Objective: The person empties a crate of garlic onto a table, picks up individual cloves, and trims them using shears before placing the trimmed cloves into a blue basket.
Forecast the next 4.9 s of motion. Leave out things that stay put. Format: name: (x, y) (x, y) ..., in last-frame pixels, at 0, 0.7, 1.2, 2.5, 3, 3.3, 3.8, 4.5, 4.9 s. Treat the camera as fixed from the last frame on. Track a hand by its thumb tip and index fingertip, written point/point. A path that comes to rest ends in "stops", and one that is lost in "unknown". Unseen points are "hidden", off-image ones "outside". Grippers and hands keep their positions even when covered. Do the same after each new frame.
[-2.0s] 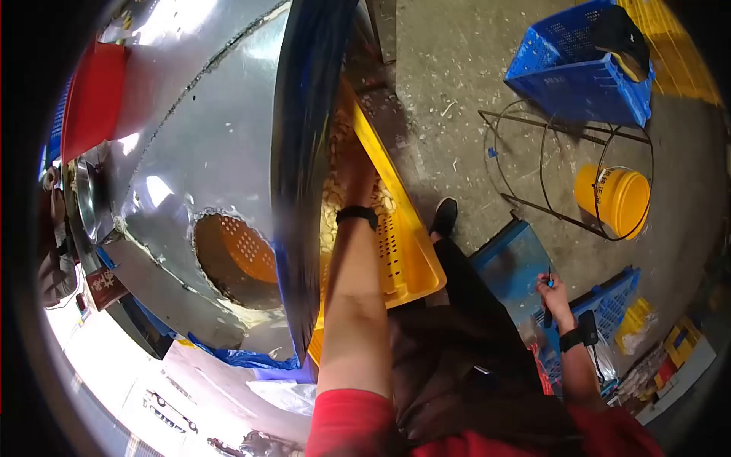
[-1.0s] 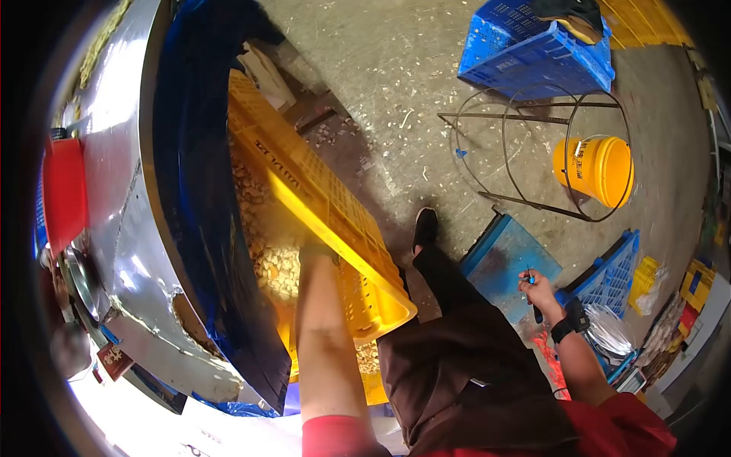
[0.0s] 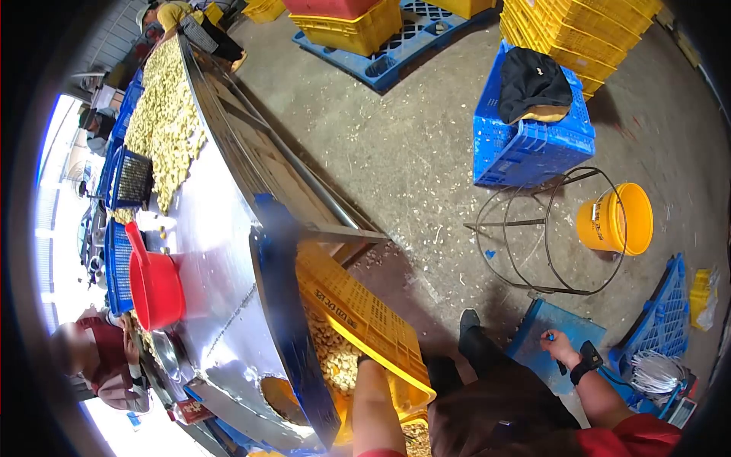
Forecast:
blue-handled shears: (555, 346) (524, 293) (390, 149) (147, 141) (160, 163) (162, 163) (168, 169) (167, 139) (143, 159)
handful of garlic cloves: hidden (320, 415) (171, 253) (158, 165) (161, 176) (164, 172) (171, 174) hidden hidden
small bunch of garlic cloves: hidden hidden hidden hidden hidden hidden hidden (151, 193) (145, 178)
left hand: (381, 328)/(378, 330) (317, 417)/(313, 397) (161, 258)/(166, 234) (150, 183)/(152, 167) (157, 179)/(160, 183) (159, 178)/(162, 178) (164, 185)/(168, 180) (151, 191)/(149, 198) (145, 178)/(145, 183)
right hand: (542, 341)/(543, 339) (502, 286)/(501, 283) (360, 150)/(362, 148) (145, 143)/(147, 147) (159, 168)/(160, 172) (159, 167)/(162, 171) (163, 175)/(168, 181) (155, 157)/(161, 165) (142, 157)/(139, 172)

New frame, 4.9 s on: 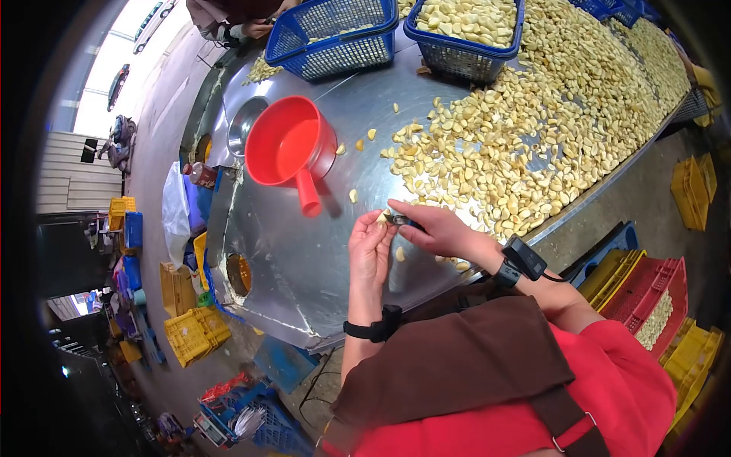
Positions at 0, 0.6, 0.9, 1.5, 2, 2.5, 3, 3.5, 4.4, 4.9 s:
blue-handled shears: (405, 222) (450, 222) (452, 212) (421, 208) (424, 199) (440, 187) (420, 206) (420, 207) (468, 211) (452, 194)
small bunch of garlic cloves: (382, 217) (377, 223) (377, 223) (376, 222) (339, 197) (369, 207) (398, 211) (400, 210) (388, 209) (397, 214)
left hand: (379, 222)/(377, 212) (375, 232)/(368, 221) (400, 255)/(383, 252) (372, 222)/(372, 209) (347, 198)/(346, 196) (367, 205)/(363, 196) (392, 197)/(396, 187) (397, 203)/(391, 196) (384, 216)/(383, 202) (409, 212)/(403, 208)
right hand: (403, 229)/(395, 200) (424, 194)/(416, 179) (431, 194)/(419, 170) (414, 211)/(407, 187) (419, 205)/(416, 182) (433, 194)/(432, 172) (416, 217)/(411, 177) (416, 220)/(412, 177) (447, 183)/(438, 166) (455, 198)/(458, 187)

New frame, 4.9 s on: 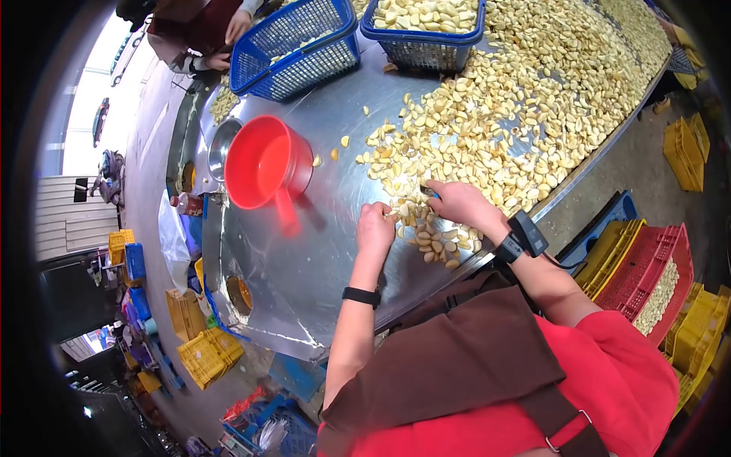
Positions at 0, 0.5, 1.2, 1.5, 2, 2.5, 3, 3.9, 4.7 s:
blue-handled shears: (432, 193) (404, 217) (444, 183) (435, 183) (411, 208) (465, 190) (490, 197) (457, 161) (448, 190)
blue basket full of garlic: (423, 26) (423, 26) (423, 26) (423, 26) (423, 26) (423, 26) (431, 5) (414, 48) (414, 48)
small bunch of garlic cloves: (375, 224) (385, 227) (381, 220) (379, 217) (388, 212) (388, 191) hidden hidden hidden
left hand: (391, 216)/(385, 213) (383, 213)/(382, 207) (403, 210)/(396, 205) (376, 206)/(378, 200) (383, 200)/(385, 194) (383, 179)/(388, 169) (451, 7)/(444, 1) (367, 186)/(362, 173) (430, 251)/(440, 243)
right hand: (435, 196)/(437, 185) (404, 229)/(388, 198) (445, 184)/(439, 163) (433, 188)/(433, 168) (407, 219)/(394, 185) (446, 159)/(434, 150) (473, 161)/(468, 139) (449, 167)/(449, 157) (455, 198)/(459, 192)

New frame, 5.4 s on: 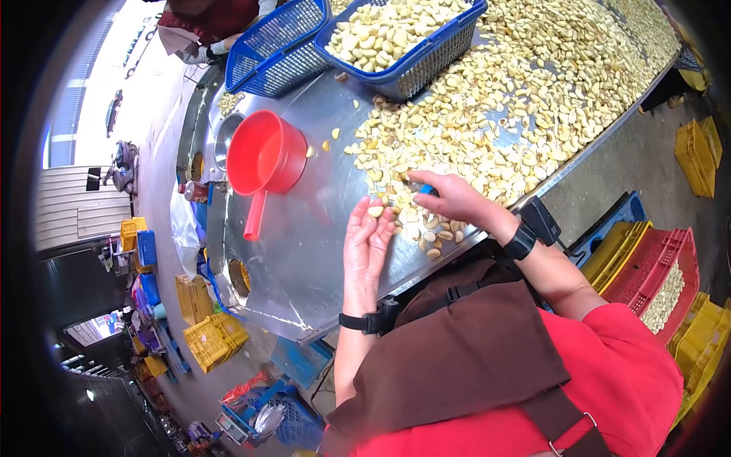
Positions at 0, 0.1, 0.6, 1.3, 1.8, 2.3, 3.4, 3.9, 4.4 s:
blue-handled shears: (425, 189) (437, 177) (448, 177) (444, 180) (418, 199) (409, 217) (426, 169) (429, 169) (478, 155)
pale garlic clove: (376, 210) (365, 219) (356, 231) hidden hidden hidden hidden hidden hidden
few pale garlic cloves: hidden hidden hidden (384, 230) (379, 205) (381, 211) (402, 170) (397, 174) (389, 178)
left hand: (372, 219)/(367, 201) (371, 226)/(365, 208) (401, 236)/(397, 230) (387, 235)/(378, 223) (376, 212)/(375, 198) (374, 214)/(370, 200) (398, 173)/(396, 166) (407, 170)/(404, 165) (357, 189)/(356, 184)
right hand: (418, 197)/(414, 176) (432, 186)/(429, 166) (449, 185)/(447, 171) (445, 188)/(444, 172) (412, 211)/(406, 184) (398, 214)/(386, 191) (422, 179)/(412, 151) (429, 177)/(411, 152) (471, 161)/(451, 142)

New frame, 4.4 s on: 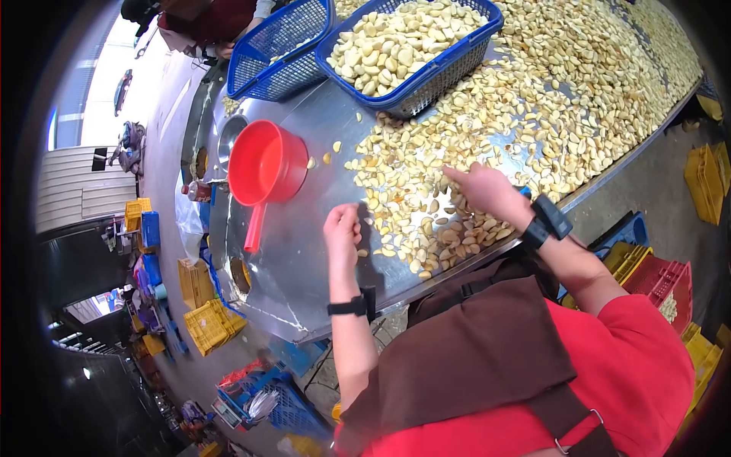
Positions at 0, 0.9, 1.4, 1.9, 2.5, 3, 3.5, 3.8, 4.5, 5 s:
blue-handled shears: (477, 185) (431, 193) (441, 203) (424, 217) (424, 214) (460, 188) (477, 170) (469, 173) (468, 170) (464, 194)
few pale garlic cloves: (384, 209) (370, 216) (385, 218) (398, 220) (393, 219) (370, 138) hidden hidden hidden hidden
left hand: (354, 213)/(354, 207) (361, 210)/(365, 202) (402, 229)/(397, 217) (408, 220)/(401, 214) (406, 212)/(400, 206) (365, 132)/(369, 116) (403, 170)/(403, 167) (385, 197)/(384, 193) (417, 208)/(417, 198) (400, 228)/(402, 217)
right hand: (470, 191)/(451, 169) (430, 202)/(425, 178) (443, 213)/(446, 202) (423, 231)/(413, 202) (424, 224)/(412, 196) (453, 197)/(446, 180) (473, 181)/(476, 168) (469, 183)/(474, 174) (465, 180)/(463, 165) (461, 204)/(459, 192)

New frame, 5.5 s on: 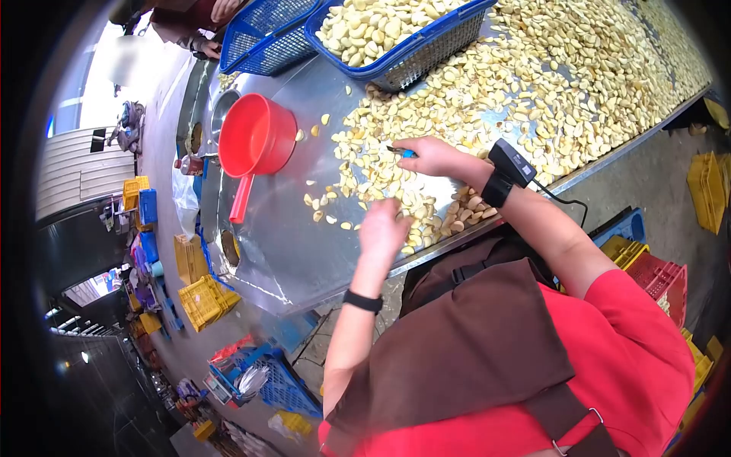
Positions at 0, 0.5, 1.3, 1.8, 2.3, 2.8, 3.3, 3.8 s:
blue-handled shears: (404, 153) (427, 172) (400, 199) (406, 196) (421, 178) (400, 210) (427, 165) (432, 171)
pale garlic clove: hidden (383, 205) (378, 195) (377, 199) (359, 217) (377, 204) hidden hidden
left hand: (400, 217)/(390, 209) (381, 210)/(379, 196) (375, 203)/(370, 198) (374, 201)/(365, 190) (354, 218)/(349, 207) (374, 213)/(371, 206) (365, 231)/(361, 223) (395, 225)/(394, 219)
right hand: (402, 166)/(396, 148) (421, 185)/(414, 167) (398, 204)/(382, 178) (404, 207)/(389, 178) (415, 191)/(390, 165) (402, 218)/(377, 193) (420, 176)/(406, 152) (428, 184)/(414, 160)

